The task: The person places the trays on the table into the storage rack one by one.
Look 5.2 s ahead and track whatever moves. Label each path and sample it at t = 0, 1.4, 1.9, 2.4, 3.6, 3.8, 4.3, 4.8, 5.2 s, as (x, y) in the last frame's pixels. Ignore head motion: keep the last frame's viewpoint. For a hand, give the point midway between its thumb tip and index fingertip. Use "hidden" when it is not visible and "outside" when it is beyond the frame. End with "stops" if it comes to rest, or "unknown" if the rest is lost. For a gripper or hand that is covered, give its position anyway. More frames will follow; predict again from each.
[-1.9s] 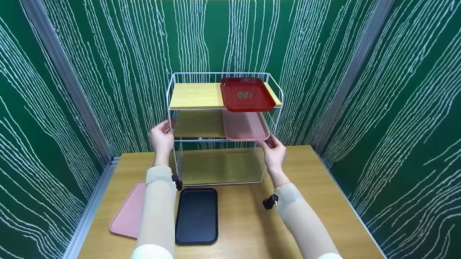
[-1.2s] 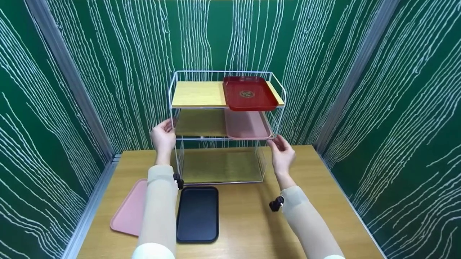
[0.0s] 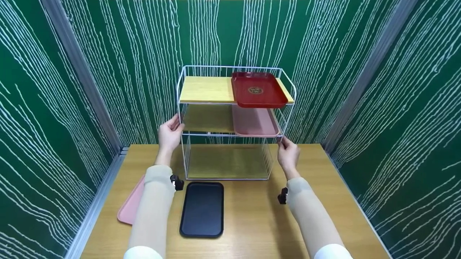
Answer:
left hand: (190, 117) (187, 198) (191, 214) (193, 217) (187, 215) (188, 217) (187, 215) (186, 213) (186, 210)

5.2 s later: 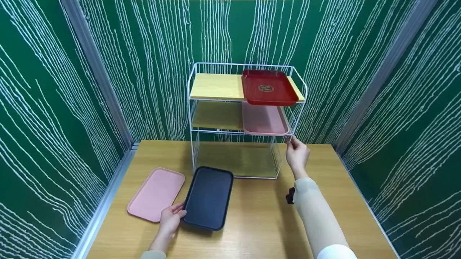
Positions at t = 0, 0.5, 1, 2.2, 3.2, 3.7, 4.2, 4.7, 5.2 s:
black tray: (208, 197) (211, 187) (211, 174) (216, 144) (219, 130) (220, 126) (220, 125) (219, 125) (220, 121)
left hand: (194, 205) (196, 196) (195, 184) (202, 155) (205, 139) (207, 132) (208, 131) (211, 135) (212, 133)

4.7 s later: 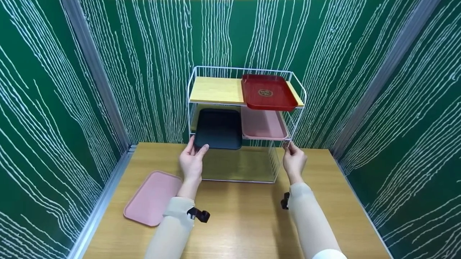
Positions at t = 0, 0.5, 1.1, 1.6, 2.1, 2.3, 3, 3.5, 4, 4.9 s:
black tray: (218, 129) (219, 125) (220, 122) stops
left hand: (210, 138) (211, 136) (212, 132) (213, 130) (213, 129) (213, 128) (213, 128) (208, 136) (189, 160) (136, 198)

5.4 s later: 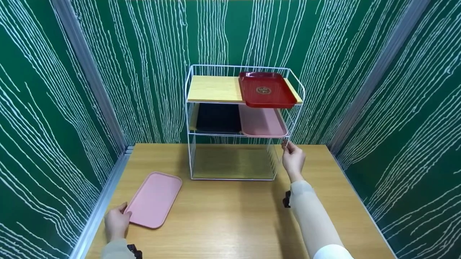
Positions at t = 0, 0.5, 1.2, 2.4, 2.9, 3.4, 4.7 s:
pink tray: (153, 199) (154, 200) (152, 202) (157, 201) (170, 204) (184, 207) (222, 177)
left hand: (137, 206) (136, 209) (135, 209) (142, 214) (153, 216) (165, 214) (210, 191)

